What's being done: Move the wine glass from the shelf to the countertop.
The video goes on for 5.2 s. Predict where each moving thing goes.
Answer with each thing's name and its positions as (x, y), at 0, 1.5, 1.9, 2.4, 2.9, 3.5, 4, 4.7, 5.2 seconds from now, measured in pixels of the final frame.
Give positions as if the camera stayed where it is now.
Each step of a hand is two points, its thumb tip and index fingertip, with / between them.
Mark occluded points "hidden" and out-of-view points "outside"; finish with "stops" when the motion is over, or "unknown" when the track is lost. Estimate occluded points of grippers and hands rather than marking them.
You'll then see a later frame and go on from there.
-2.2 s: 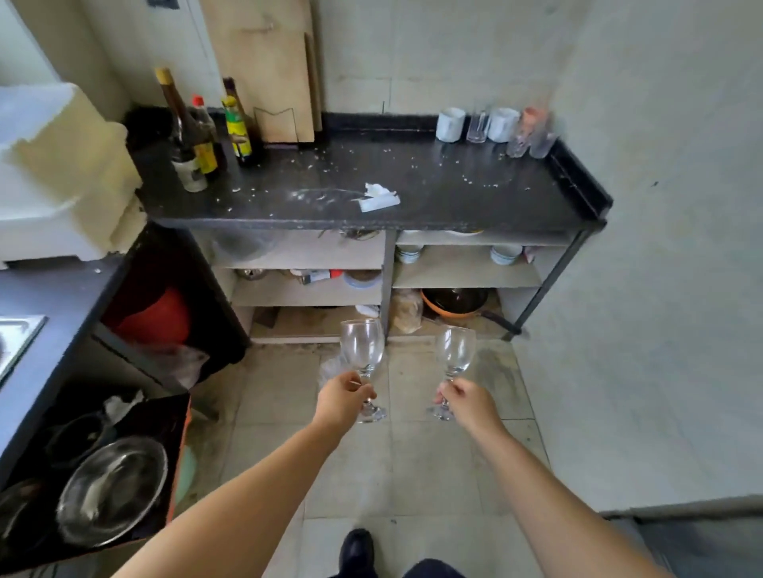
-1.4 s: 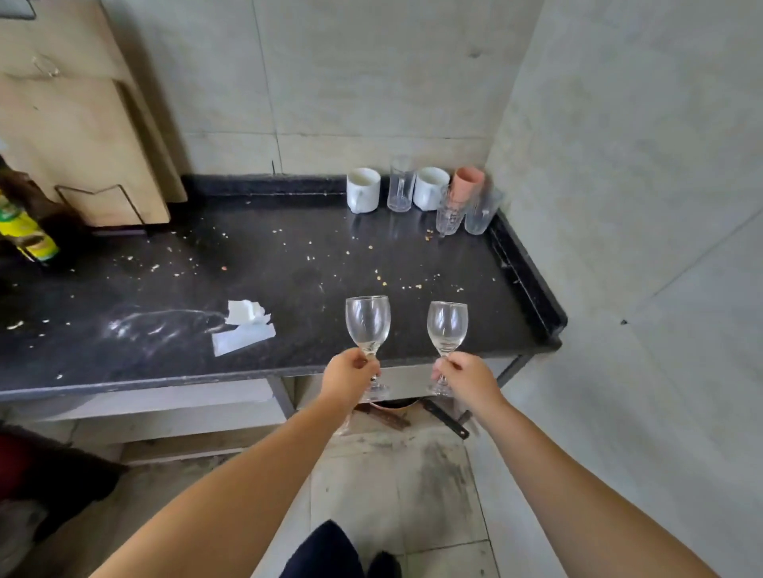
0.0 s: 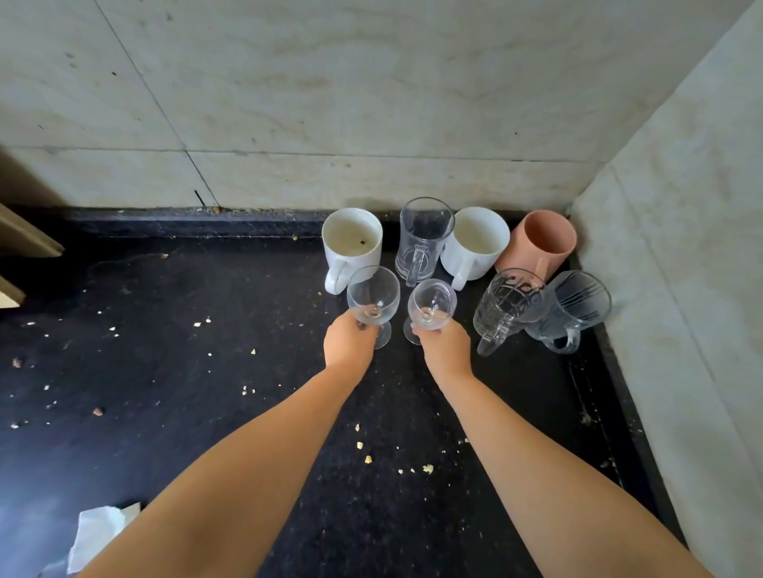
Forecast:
clear wine glass: (373, 303) (377, 282) stops
clear wine glass: (430, 309) (426, 289) stops
left hand: (370, 321)/(373, 331) (207, 440)/(205, 417) outside unknown
right hand: (423, 324)/(418, 327) (296, 418)/(327, 428) outside unknown

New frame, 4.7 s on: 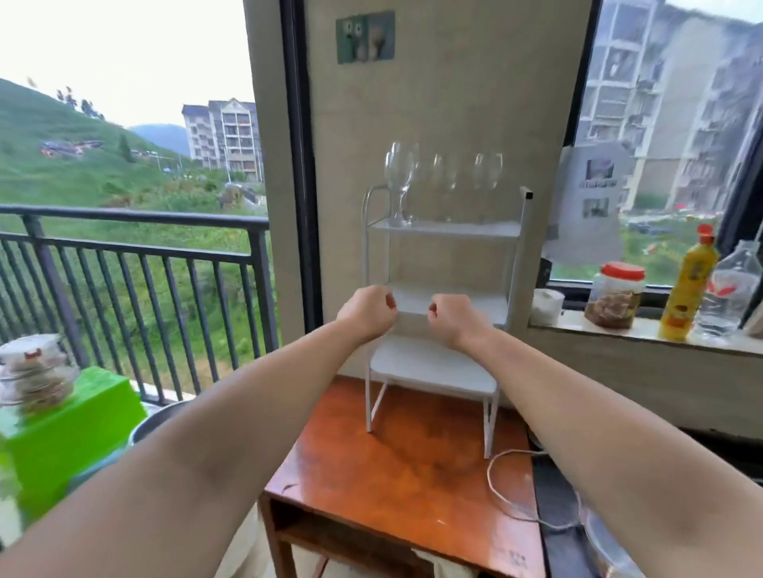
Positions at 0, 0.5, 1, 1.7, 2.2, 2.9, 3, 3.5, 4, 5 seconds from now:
clear wine glass: (402, 179) (402, 179) (401, 179) (390, 171) (332, 230) (368, 469) (384, 503) outside hidden hidden
clear wine glass: (486, 180) (486, 180) (489, 177) (484, 149) (407, 230) (437, 495) (460, 546) outside hidden hidden
left hand: (390, 307)/(391, 317) (404, 208)/(396, 202) (399, 207)/(403, 210) (397, 194)/(407, 198) (340, 249)/(350, 259) (367, 491)/(373, 508) (381, 529)/(386, 545) outside unknown
right hand: (437, 312)/(434, 319) (477, 195)/(485, 196) (474, 204)/(476, 196) (472, 167)/(460, 178) (400, 248)/(392, 263) (434, 510)/(421, 525) (454, 564)/outside outside unknown

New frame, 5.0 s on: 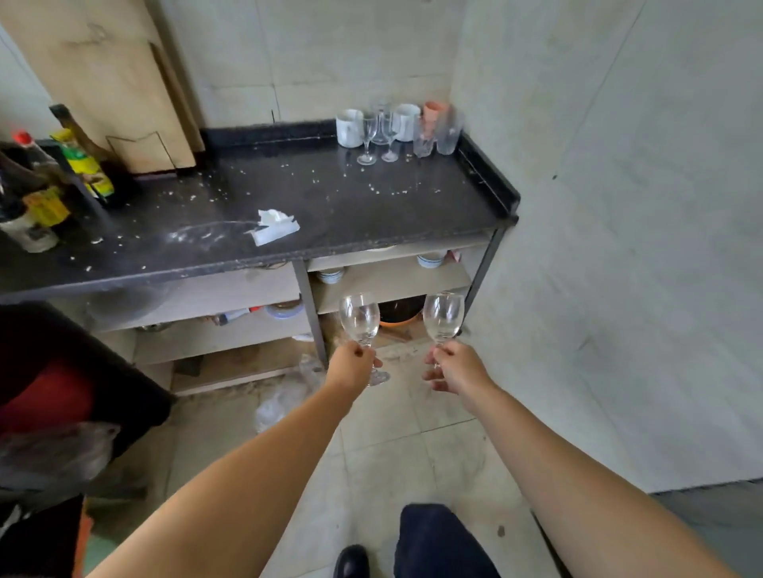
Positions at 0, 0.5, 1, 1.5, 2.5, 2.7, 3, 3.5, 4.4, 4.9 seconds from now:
clear wine glass: (361, 329) (394, 230) (413, 168) (430, 161) (435, 169) (435, 168) (435, 168) (435, 168) hidden hidden
clear wine glass: (442, 325) (475, 194) (468, 136) (464, 119) (462, 132) (462, 133) (462, 133) (462, 133) hidden hidden
left hand: (366, 352)/(375, 360) (404, 237)/(411, 241) (417, 163)/(418, 168) (433, 154)/(434, 156) (435, 159)/(435, 163) (428, 158)/(425, 161) (421, 138)/(421, 142) (393, 116)/(394, 120) (298, 222)/(296, 228) (295, 566)/(290, 561)
right hand: (437, 350)/(427, 354) (466, 228)/(460, 231) (464, 170)/(459, 170) (453, 157)/(454, 147) (449, 162)/(451, 161) (455, 164)/(463, 163) (459, 151)/(457, 157) (436, 116)/(435, 119) (322, 178)/(311, 181) (278, 423)/(263, 422)

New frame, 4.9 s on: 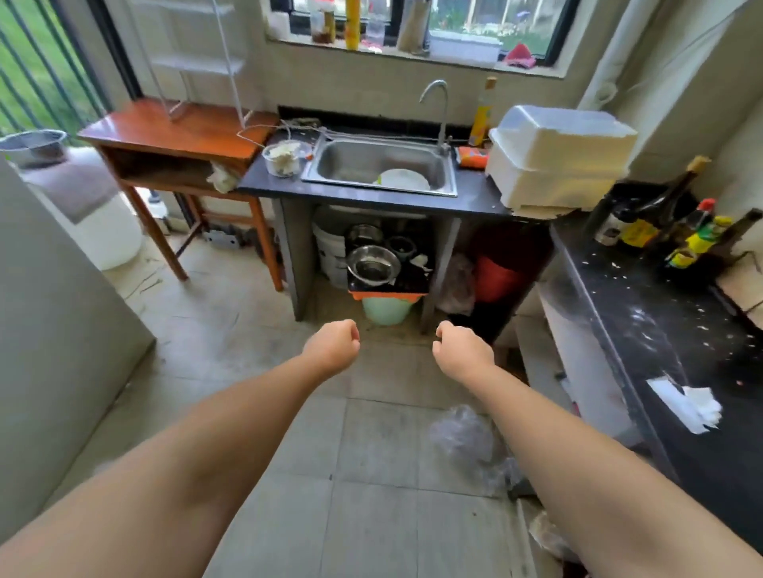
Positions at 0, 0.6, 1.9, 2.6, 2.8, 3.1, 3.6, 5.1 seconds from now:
clear wine glass: hidden hidden outside outside outside outside outside (157, 117)
clear wine glass: hidden hidden outside outside outside outside outside (200, 131)
left hand: (352, 338)/(356, 340) (184, 285)/(191, 291) (108, 49)/(116, 56) outside outside outside outside (165, 141)/(159, 142)
right hand: (438, 338)/(441, 334) (255, 266)/(262, 267) (150, 47)/(156, 52) outside outside outside outside (200, 146)/(195, 146)

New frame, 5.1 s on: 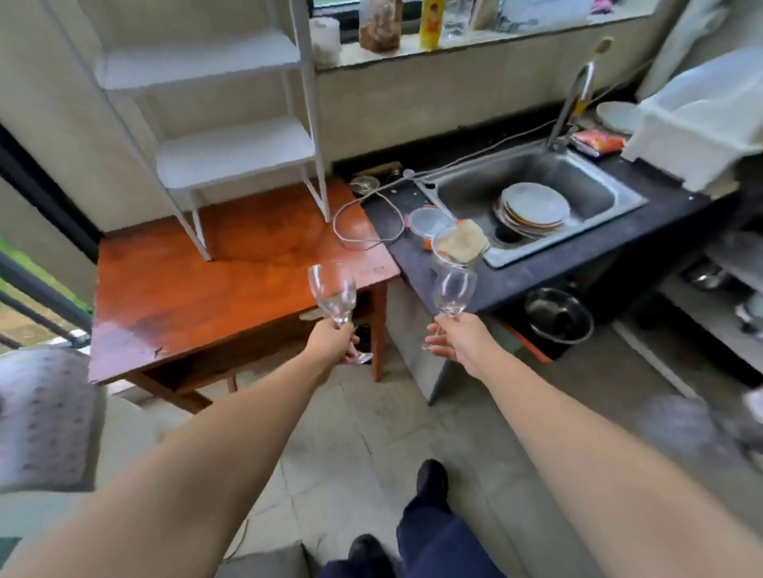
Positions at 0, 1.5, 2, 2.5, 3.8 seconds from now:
clear wine glass: (336, 303) outside outside outside outside
clear wine glass: (452, 298) outside outside outside outside
left hand: (346, 329)/(354, 342) outside outside outside outside
right hand: (437, 316)/(431, 320) outside outside outside outside

